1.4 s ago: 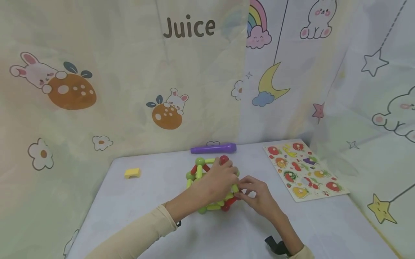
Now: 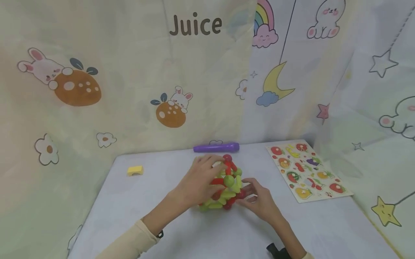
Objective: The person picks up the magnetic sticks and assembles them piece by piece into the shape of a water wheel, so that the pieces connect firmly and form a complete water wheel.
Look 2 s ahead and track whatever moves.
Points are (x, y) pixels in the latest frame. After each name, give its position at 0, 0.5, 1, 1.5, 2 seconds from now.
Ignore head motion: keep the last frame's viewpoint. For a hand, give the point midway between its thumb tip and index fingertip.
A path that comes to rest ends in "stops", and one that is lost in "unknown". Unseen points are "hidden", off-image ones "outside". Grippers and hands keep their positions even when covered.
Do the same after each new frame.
left hand: (228, 180) (197, 184) (199, 189) (199, 184) (197, 186)
right hand: (240, 192) (239, 190) (239, 187) stops

